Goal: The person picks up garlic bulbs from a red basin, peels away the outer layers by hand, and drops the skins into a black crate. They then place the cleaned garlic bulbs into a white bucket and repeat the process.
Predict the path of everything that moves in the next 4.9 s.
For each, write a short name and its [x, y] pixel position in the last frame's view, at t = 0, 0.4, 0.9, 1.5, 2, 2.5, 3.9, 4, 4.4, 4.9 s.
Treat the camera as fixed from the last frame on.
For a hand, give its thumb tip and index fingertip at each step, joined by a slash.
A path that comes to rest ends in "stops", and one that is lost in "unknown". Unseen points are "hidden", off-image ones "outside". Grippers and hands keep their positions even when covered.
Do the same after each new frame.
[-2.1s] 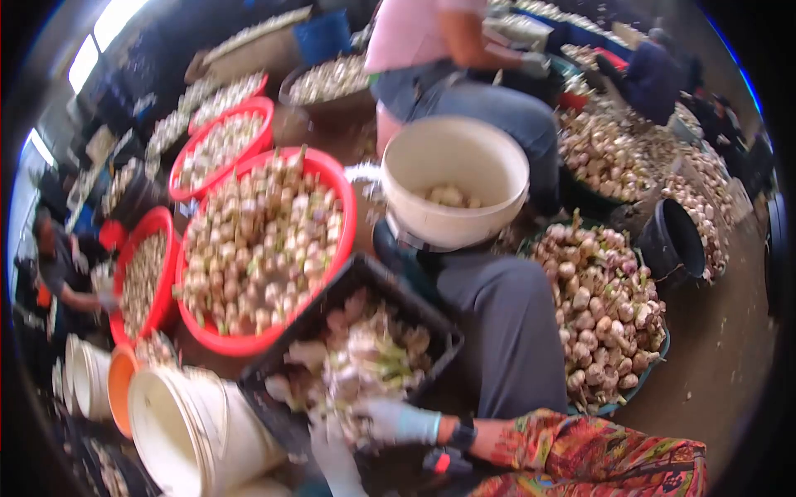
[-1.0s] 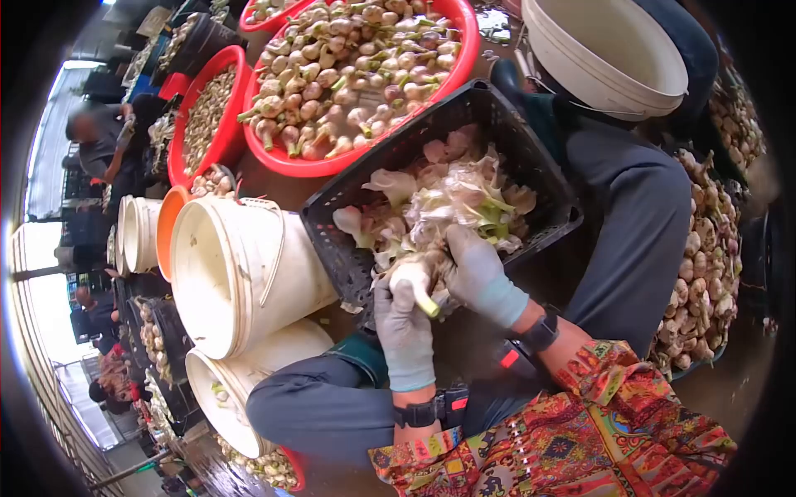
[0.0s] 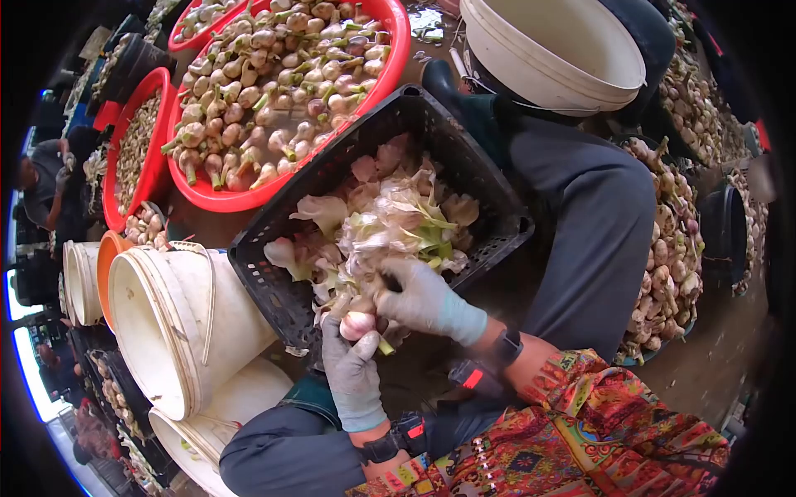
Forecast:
pinkish garlic bulb with green stem: [358, 324] [350, 328] [346, 338] [349, 340] [132, 365] hidden hidden hidden hidden hidden
white garlic bulb with green stem: hidden hidden hidden hidden hidden hidden [356, 337] [361, 336] [351, 325] [333, 329]
small black-handled knife: [391, 282] [407, 268] hidden hidden hidden hidden hidden hidden hidden [378, 316]
left hand: [371, 333]/[343, 299] [359, 332]/[337, 306] [287, 343]/[334, 308] [303, 344]/[349, 308] [154, 394]/[153, 335] [289, 131]/[273, 135] [346, 331]/[349, 323] [347, 332]/[354, 318] [339, 333]/[339, 313] [325, 344]/[320, 320]
right hand: [379, 298]/[378, 285] [397, 284]/[400, 265] [365, 344]/[366, 317] [368, 351]/[369, 334] [377, 282]/[380, 270] [382, 257]/[392, 256] [388, 339]/[386, 324] [386, 326]/[384, 314] [371, 302]/[383, 296] [357, 339]/[368, 322]

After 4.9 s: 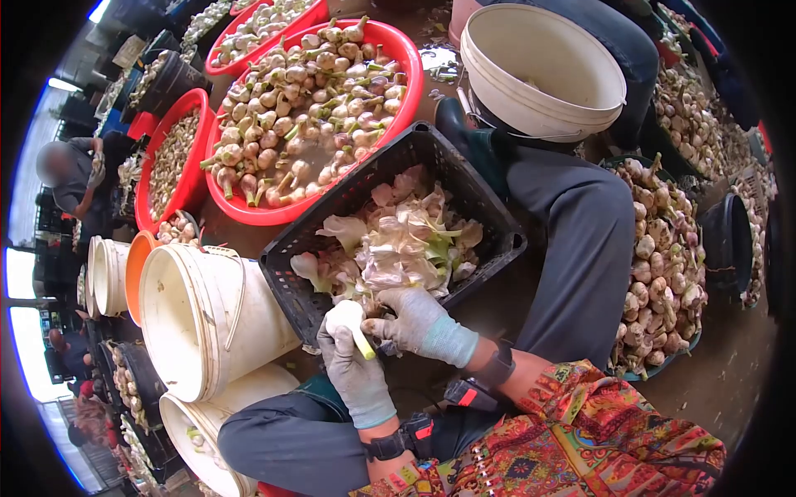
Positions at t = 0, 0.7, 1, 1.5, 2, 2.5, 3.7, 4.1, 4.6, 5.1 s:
white garlic bulb with green stem: [346, 319] [367, 301] [366, 313] [351, 325] [368, 312] [253, 362] hidden hidden hidden hidden
white garlic bulb with pale stem: hidden hidden hidden hidden hidden hidden [293, 172] [356, 321] [358, 338] [359, 340]
small black-handled knife: [384, 311] [397, 289] hidden hidden hidden hidden hidden hidden hidden [394, 326]
left hand: [337, 330]/[335, 312] [359, 311]/[355, 297] [376, 330]/[357, 312] [359, 339]/[348, 324] [373, 330]/[359, 316] [264, 382]/[263, 366] [279, 159]/[293, 158] [329, 320]/[355, 308] [333, 336]/[353, 322] [332, 340]/[352, 326]
right hand: [365, 328]/[376, 316] [386, 297]/[391, 289] [376, 315]/[380, 298] [393, 261]/[403, 252] [395, 266]/[407, 257] [410, 272]/[413, 261] [396, 265]/[392, 248] [385, 328]/[376, 306] [387, 346]/[378, 330] [387, 336]/[398, 324]

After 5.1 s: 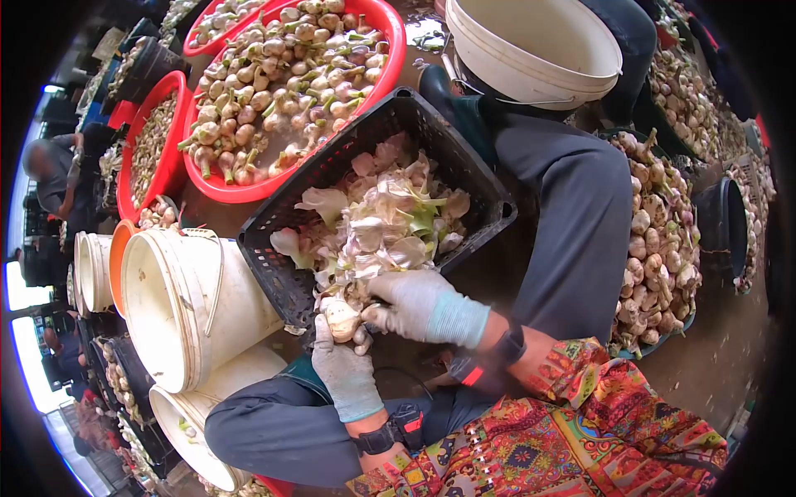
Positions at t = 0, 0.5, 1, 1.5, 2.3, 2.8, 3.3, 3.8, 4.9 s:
white garlic bulb with pale stem: [340, 318] [348, 310] [360, 301] [350, 297] [338, 293] [334, 295] [342, 286] [334, 296] hidden
small black-handled knife: [377, 302] [381, 295] hidden hidden hidden [368, 281] [366, 284] [389, 256] hidden
left hand: [312, 320]/[333, 303] [321, 311]/[341, 293] [366, 309]/[348, 286] [342, 310]/[335, 288] [330, 303]/[326, 281] [335, 303]/[323, 285] [345, 302]/[334, 288] [333, 314]/[338, 297] [214, 160]/[217, 154]
right hand: [369, 313]/[380, 300] [373, 306]/[374, 293] [369, 278]/[370, 268] [363, 263]/[370, 256] [364, 276]/[369, 267] [353, 293]/[360, 284] [361, 287]/[367, 274] [361, 268]/[360, 248] [374, 265]/[370, 249]

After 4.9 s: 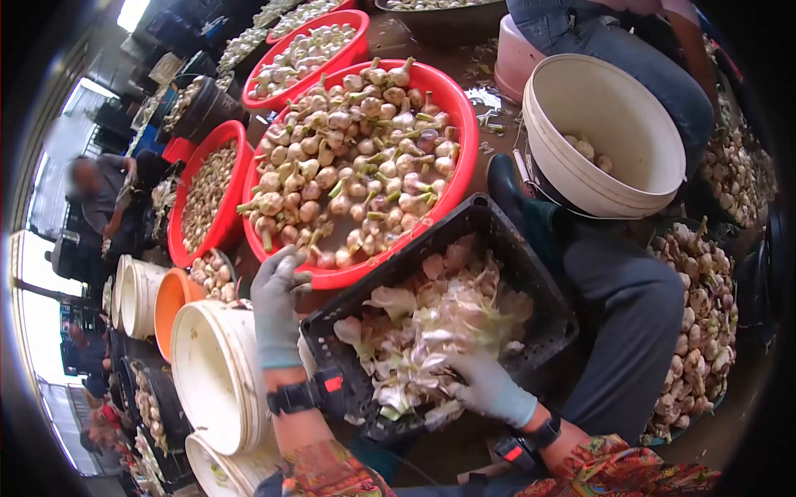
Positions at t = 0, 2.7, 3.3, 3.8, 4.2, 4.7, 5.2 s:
left hand: [287, 262]/[289, 252] [467, 383]/[464, 378] [419, 414]/[414, 407] [418, 423]/[412, 401] [404, 415]/[420, 399] [405, 420]/[409, 400] [406, 412]/[402, 395]
right hand: [445, 384]/[443, 367] [451, 415]/[434, 388] [441, 419]/[446, 407] [432, 413]/[432, 401] [451, 352]/[457, 351] [433, 391]/[446, 387] [430, 407]/[436, 398]

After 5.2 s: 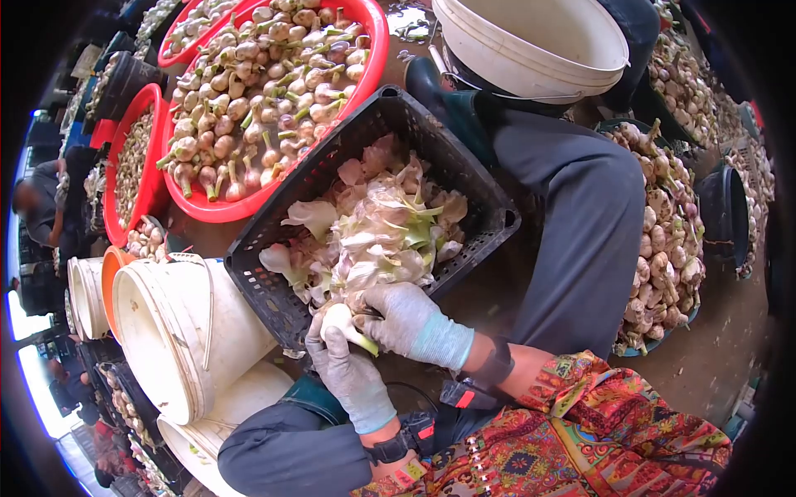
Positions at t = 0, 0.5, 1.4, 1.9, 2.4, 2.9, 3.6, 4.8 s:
white garlic bulb with long stem: [337, 322] [334, 317] [345, 310] [335, 326] [320, 336] [329, 328] [274, 339] hidden
small black-handled knife: [371, 313] [368, 310] [379, 277] [373, 283] [366, 290] [359, 297] hidden hidden
left hand: [330, 331]/[325, 312] [321, 330]/[324, 309] [326, 323]/[335, 301] [324, 338]/[327, 317] [324, 339]/[313, 329] [327, 341]/[328, 319] [272, 358]/[280, 334] [239, 180]/[272, 184]
right hand: [359, 323]/[365, 312] [354, 321]/[363, 306] [364, 288]/[360, 275] [355, 316]/[358, 303] [339, 338]/[343, 319] [343, 314]/[339, 299] [372, 296]/[371, 283] [373, 261]/[362, 233]

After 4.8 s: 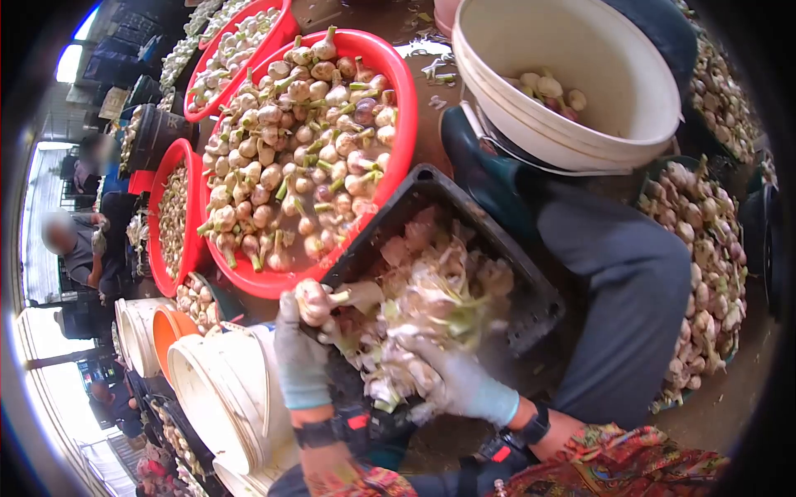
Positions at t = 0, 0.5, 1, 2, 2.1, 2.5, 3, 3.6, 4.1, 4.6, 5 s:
pink-striped garlic bulb: [312, 302] [382, 428] [394, 423] [403, 429] [400, 429] [399, 422] [401, 423] [409, 427] [408, 428] [409, 427] [402, 429]
small black-handled knife: hidden hidden [421, 421] [429, 407] [428, 406] [421, 404] [418, 414] [426, 422] [431, 391] [436, 388] [426, 389]
left hand: [280, 292]/[313, 290] [353, 427]/[374, 420] [369, 416]/[384, 406] [372, 416]/[391, 405] [367, 418]/[388, 406] [371, 420]/[393, 401] [374, 422]/[399, 407] [381, 421]/[405, 406] [382, 428]/[396, 400] [401, 441]/[394, 407] [393, 435]/[393, 403]
right hand: [416, 369]/[405, 343] [411, 431]/[395, 411] [419, 432]/[421, 415] [421, 430]/[426, 423] [419, 429]/[423, 423] [415, 425]/[419, 412] [414, 426]/[423, 406] [422, 437]/[429, 417] [416, 410]/[420, 393] [417, 407]/[415, 401] [405, 407]/[405, 390]

